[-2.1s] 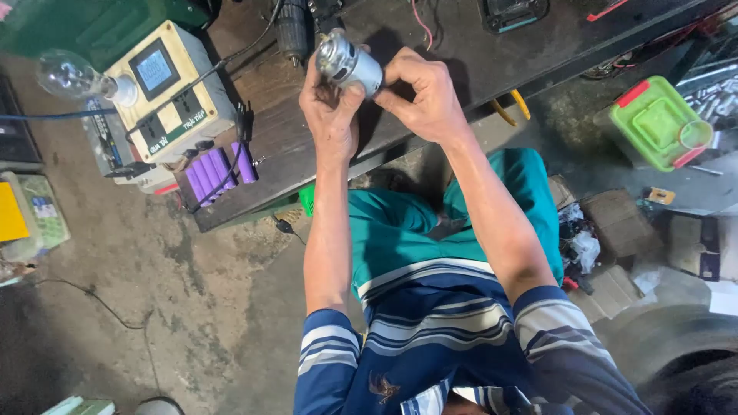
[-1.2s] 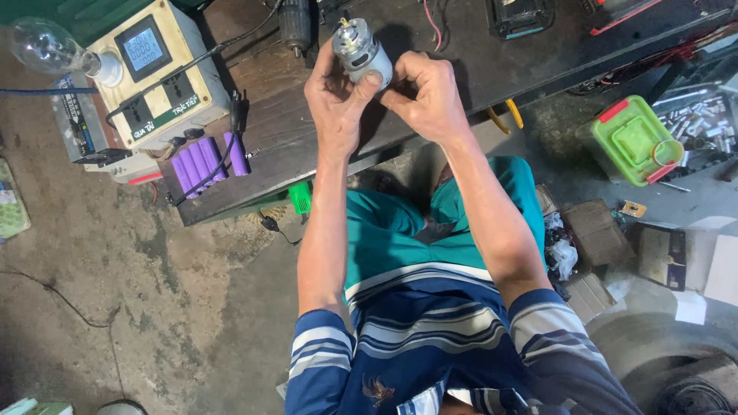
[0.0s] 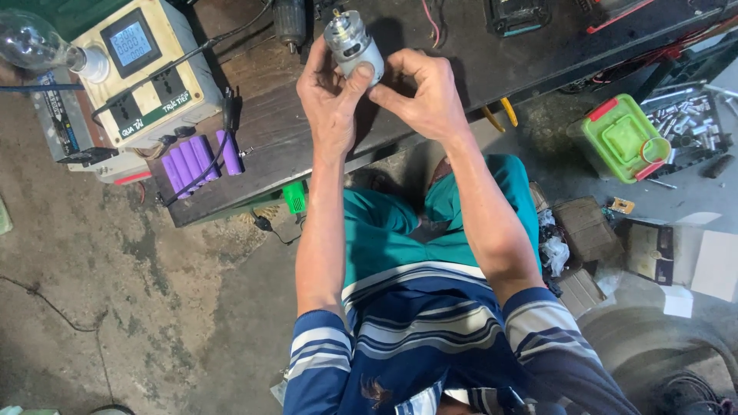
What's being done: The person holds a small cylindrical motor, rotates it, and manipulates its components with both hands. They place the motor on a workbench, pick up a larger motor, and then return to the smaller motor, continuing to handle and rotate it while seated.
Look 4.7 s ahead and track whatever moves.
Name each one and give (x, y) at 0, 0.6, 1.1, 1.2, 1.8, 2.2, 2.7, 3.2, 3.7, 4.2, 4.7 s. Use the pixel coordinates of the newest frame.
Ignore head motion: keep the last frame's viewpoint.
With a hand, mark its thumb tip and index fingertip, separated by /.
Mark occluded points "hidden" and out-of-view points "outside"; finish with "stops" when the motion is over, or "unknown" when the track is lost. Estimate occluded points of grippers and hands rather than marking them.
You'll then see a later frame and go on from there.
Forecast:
silver cylindrical motor: (354, 48) (357, 50) (363, 49) (361, 48) (355, 47) (355, 48) (360, 52) (359, 70) (367, 75) (371, 80) (371, 79)
left hand: (368, 71)/(346, 30) (373, 74)/(347, 29) (381, 72)/(358, 39) (378, 71)/(356, 37) (369, 65)/(360, 40) (368, 67)/(357, 35) (355, 58)/(342, 42) (350, 84)/(350, 67) (366, 110)/(345, 66) (366, 106)/(345, 73) (351, 91)/(348, 75)
right hand: (367, 88)/(382, 83) (370, 89)/(381, 100) (378, 87)/(404, 91) (374, 89)/(401, 88) (374, 84)/(378, 90) (371, 86)/(388, 90) (394, 56)/(396, 50) (394, 55)/(391, 63) (395, 53)/(396, 65) (394, 53)/(402, 76) (397, 52)/(401, 77)

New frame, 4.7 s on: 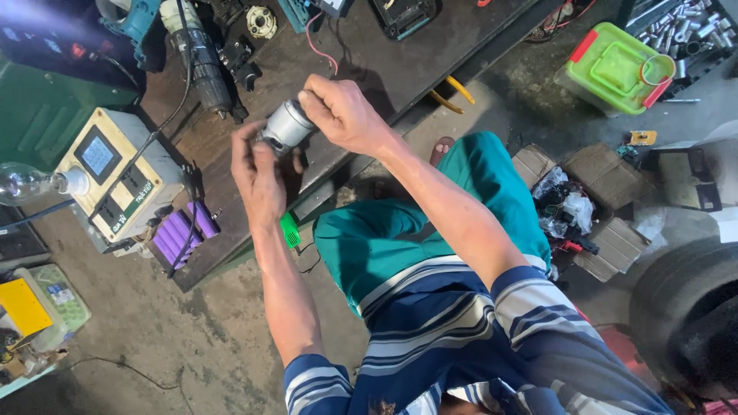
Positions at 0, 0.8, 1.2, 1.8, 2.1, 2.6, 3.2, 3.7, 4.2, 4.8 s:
silver cylindrical motor: (286, 127) (284, 126) (284, 127) (286, 127) (286, 127) (273, 130) (264, 133) (258, 136) (269, 136) (268, 136)
left hand: (263, 147)/(268, 128) (285, 156)/(241, 109) (291, 157)/(240, 124) (302, 154)/(238, 113) (299, 153)/(258, 126) (265, 145)/(265, 123) (252, 145)/(251, 128) (249, 153)/(240, 132) (263, 156)/(251, 134) (262, 154)/(248, 133)
right hand: (297, 97)/(316, 113) (299, 100)/(316, 114) (303, 96)/(323, 111) (304, 96)/(310, 113) (303, 92)/(312, 112) (292, 107)/(305, 114) (288, 112)/(292, 101) (285, 114)/(297, 118) (288, 117)/(304, 122) (300, 127)/(294, 108)

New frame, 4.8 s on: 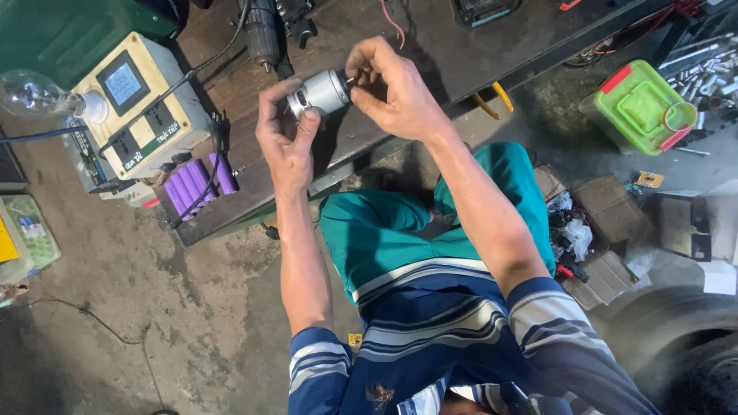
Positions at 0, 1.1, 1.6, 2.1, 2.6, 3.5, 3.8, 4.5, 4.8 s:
silver cylindrical motor: (319, 95) (318, 95) (324, 87) (322, 87) (331, 92) (326, 90) (333, 94) (231, 110) (242, 70)
left hand: (313, 112)/(299, 87) (318, 120)/(295, 80) (308, 116)/(292, 76) (300, 108)/(298, 82) (324, 122)/(306, 83) (321, 120)/(301, 88) (336, 120)/(308, 92) (255, 110)/(207, 108) (268, 113)/(245, 107)
right hand: (352, 92)/(353, 71) (348, 80)/(356, 84) (358, 74)/(359, 75) (352, 77)/(358, 77) (361, 70)/(375, 88) (357, 67)/(364, 73) (359, 61)/(381, 82) (356, 56)/(372, 76) (350, 60)/(373, 78)

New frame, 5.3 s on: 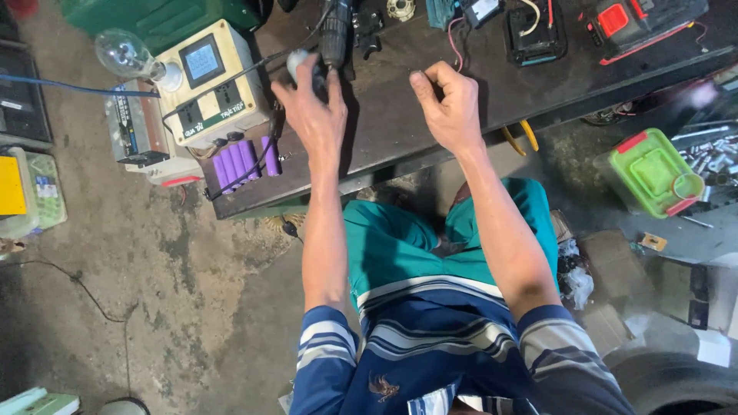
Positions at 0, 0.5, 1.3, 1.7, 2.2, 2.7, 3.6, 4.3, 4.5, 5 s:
silver cylindrical motor: (303, 67) (304, 71) (305, 82) (305, 82) (305, 82) (305, 82) (304, 86) (289, 29) outside hidden
black drill chuck with gearbox: (334, 30) (336, 19) (347, 39) (345, 50) stops
left hand: (333, 71)/(315, 57) (343, 46)/(308, 32) (374, 71)/(331, 58) (266, 17)/(270, 7) (280, 41)/(303, 16) outside (320, 100)/(310, 83) (296, 64)/(265, 12) (273, 25)/outside (266, 18)/(262, 35)

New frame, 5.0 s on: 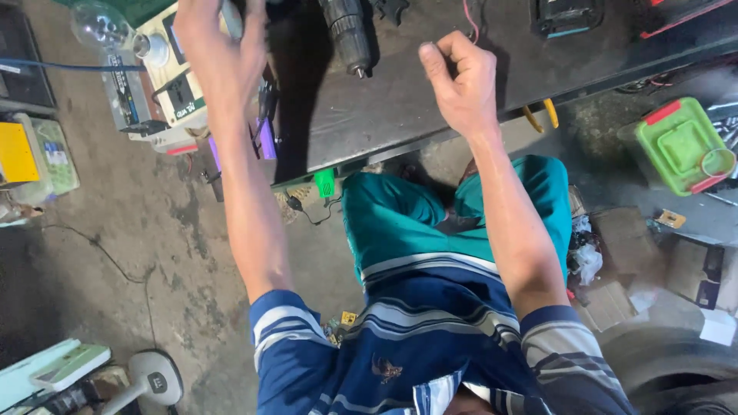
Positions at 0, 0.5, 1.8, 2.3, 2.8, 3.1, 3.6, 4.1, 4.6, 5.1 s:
left hand: outside/(248, 11) (357, 144)/(347, 126) (338, 95)/(322, 95) (357, 97)/(337, 63) (350, 125)/(335, 116) (294, 171)/(285, 169) (262, 144)/(260, 163) (266, 141)/(235, 129) (327, 164)/(297, 133) (337, 118)/(321, 101)
right hand: (425, 50)/(436, 70) (429, 50)/(438, 72) (363, 72)/(357, 45) (371, 70)/(379, 52) (371, 62)/(379, 25) (370, 71)/(374, 60) (369, 72)/(373, 66) (366, 72)/(365, 63) (367, 71)/(377, 66) (368, 70)/(374, 70)

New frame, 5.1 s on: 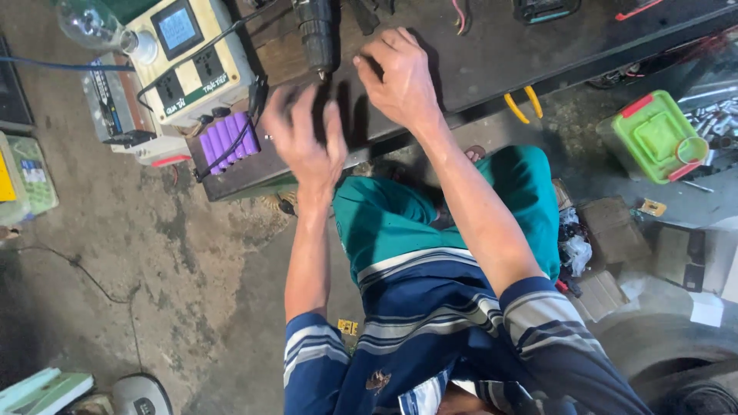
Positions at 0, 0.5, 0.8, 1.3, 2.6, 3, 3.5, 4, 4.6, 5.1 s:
black trigger switch: (371, 9) outside outside (386, 6) (412, 11) (407, 13) (377, 3) (364, 6) stops
left hand: (330, 103)/(314, 86) outside outside (406, 25)/outside (387, 40)/outside (350, 26)/outside (283, 40)/(261, 21) (273, 31)/(265, 17) (333, 41)/(283, 36) (301, 29)/(278, 18)
right hand: (358, 56)/(365, 57) (405, 45)/(407, 29) (406, 42)/(416, 21) (410, 57)/(402, 3) (425, 20)/outside (411, 25)/outside (383, 38)/(396, 3) (389, 44)/(387, 36) (384, 55)/(375, 46) (382, 64)/(376, 56)

